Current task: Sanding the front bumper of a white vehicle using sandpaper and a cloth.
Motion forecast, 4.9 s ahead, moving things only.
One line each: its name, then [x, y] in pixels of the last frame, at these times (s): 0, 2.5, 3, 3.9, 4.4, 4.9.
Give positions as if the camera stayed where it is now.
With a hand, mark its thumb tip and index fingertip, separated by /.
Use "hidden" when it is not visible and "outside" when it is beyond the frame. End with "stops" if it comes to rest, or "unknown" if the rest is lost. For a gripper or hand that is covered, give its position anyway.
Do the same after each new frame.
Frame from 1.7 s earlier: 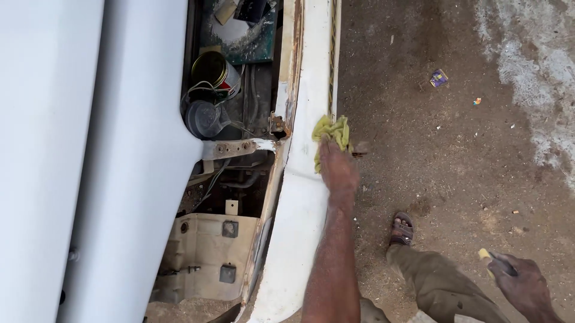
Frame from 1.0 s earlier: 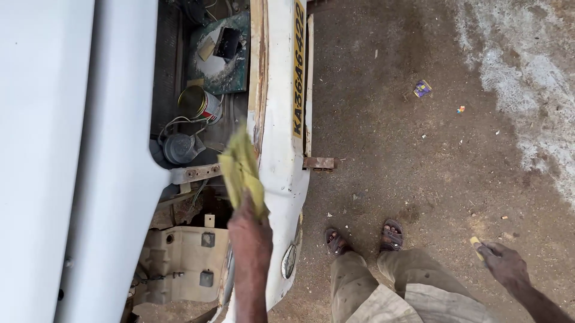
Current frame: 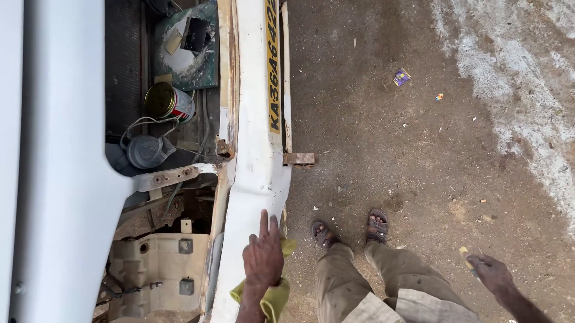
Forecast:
yellow-green cloth: [270, 294] hidden hidden hidden hidden outside
yellow sandpaper with grey pad: [468, 260] hidden hidden [186, 45] [162, 62] [162, 62]
folded tan sandpaper: [172, 42] [172, 42] [172, 42] [157, 38] [146, 35] outside

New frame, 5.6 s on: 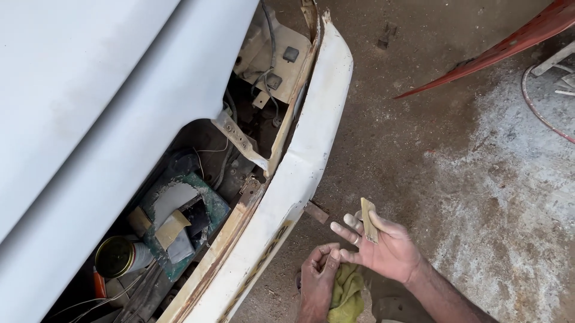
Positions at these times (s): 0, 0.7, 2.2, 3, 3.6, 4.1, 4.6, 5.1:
yellow-green cloth: [347, 292] [319, 238] [247, 168] [250, 171] [254, 170] [260, 170] stops
folded tan sandpaper: [369, 220] [361, 172] [295, 135] [293, 137] [343, 172] [323, 148] [303, 145] [323, 154]
left hand: [334, 249]/[338, 248] [301, 211]/[298, 213] [272, 182]/[264, 166] [270, 187]/[264, 172] [276, 185]/[270, 168] [281, 183]/[274, 169] stops
right hand: [371, 213]/[356, 219] [352, 179]/[353, 179] [314, 143]/[319, 143] [313, 145]/[319, 146] [349, 179]/[354, 166] [321, 160]/[320, 155] [308, 169]/[298, 155] [322, 171]/[309, 160]

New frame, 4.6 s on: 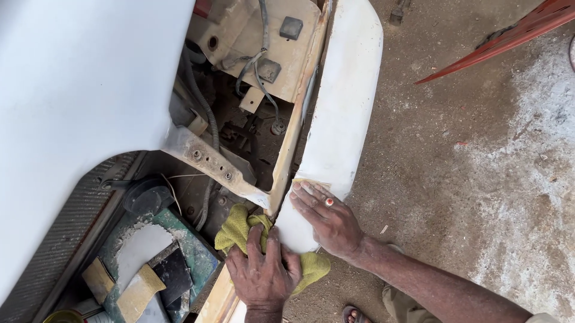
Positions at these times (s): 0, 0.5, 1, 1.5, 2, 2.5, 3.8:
yellow-green cloth: [250, 233] [248, 235] [260, 235] [250, 230] [260, 226] [250, 227] [245, 231]
folded tan sandpaper: [310, 187] [339, 197] [317, 197] [316, 189] [339, 185] [312, 184] [319, 180]
right hand: [319, 215]/[303, 199] [338, 216]/[320, 205] [322, 221]/[310, 212] [324, 257]/[316, 207] [325, 247]/[318, 199] [321, 211]/[312, 201] [308, 184]/[328, 174]

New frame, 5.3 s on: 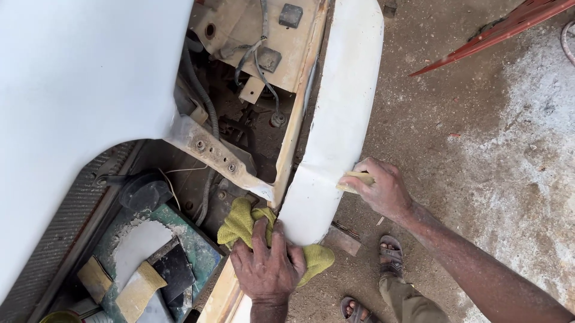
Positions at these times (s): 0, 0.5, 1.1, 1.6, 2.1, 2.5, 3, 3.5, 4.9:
yellow-green cloth: [252, 224] [255, 228] [253, 229] [249, 226] [251, 228] [256, 227] [255, 226] [261, 220] [262, 229]
folded tan sandpaper: [356, 181] [349, 181] [351, 179] [319, 174] [359, 178] [354, 173] [320, 169] [348, 174] [321, 167]
left hand: [287, 246]/[275, 229] [288, 247]/[276, 226] [283, 247]/[272, 229] [283, 244]/[272, 224] [288, 244]/[277, 226] [293, 249]/[280, 229] [293, 249]/[280, 227] [299, 246]/[285, 224] [300, 251]/[287, 229]
right hand: [346, 182]/[354, 175] [337, 186]/[349, 176] [328, 186]/[338, 175] [323, 181]/[337, 171] [340, 180]/[350, 169] [342, 181]/[353, 168] [323, 177]/[338, 172] [341, 177]/[354, 171] [326, 175]/[339, 171]

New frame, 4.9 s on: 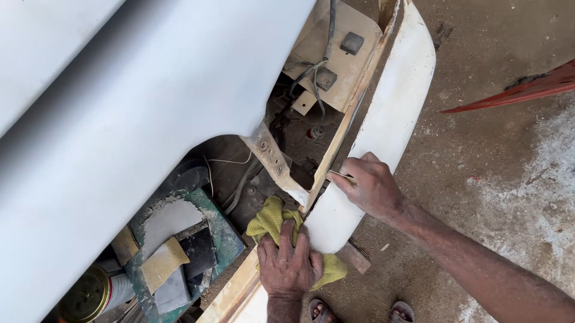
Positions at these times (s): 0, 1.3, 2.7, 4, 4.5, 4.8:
folded tan sandpaper: [340, 176] [346, 185] [354, 210] [356, 210] [333, 202] [345, 205]
right hand: [343, 184]/[355, 183] [342, 191]/[353, 188] [345, 226]/[344, 221] [352, 221]/[343, 210] [339, 218]/[328, 204] [344, 224]/[335, 208]

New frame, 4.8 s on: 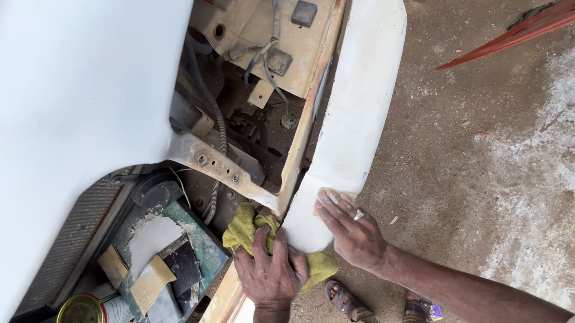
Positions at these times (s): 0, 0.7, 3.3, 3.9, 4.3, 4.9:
yellow-green cloth: [253, 230] [253, 235] hidden outside [466, 251] [349, 30]
folded tan sandpaper: [332, 199] [312, 196] hidden [419, 284] [408, 245] [361, 159]
left hand: [290, 251]/[279, 232] [288, 251]/[277, 231] outside [422, 288]/[428, 303] [401, 240]/[406, 244] [360, 148]/[356, 156]
right hand: [335, 221]/[320, 206] [318, 224]/[302, 202] outside [431, 288]/[417, 284] [470, 236]/[447, 219] [351, 102]/[318, 92]

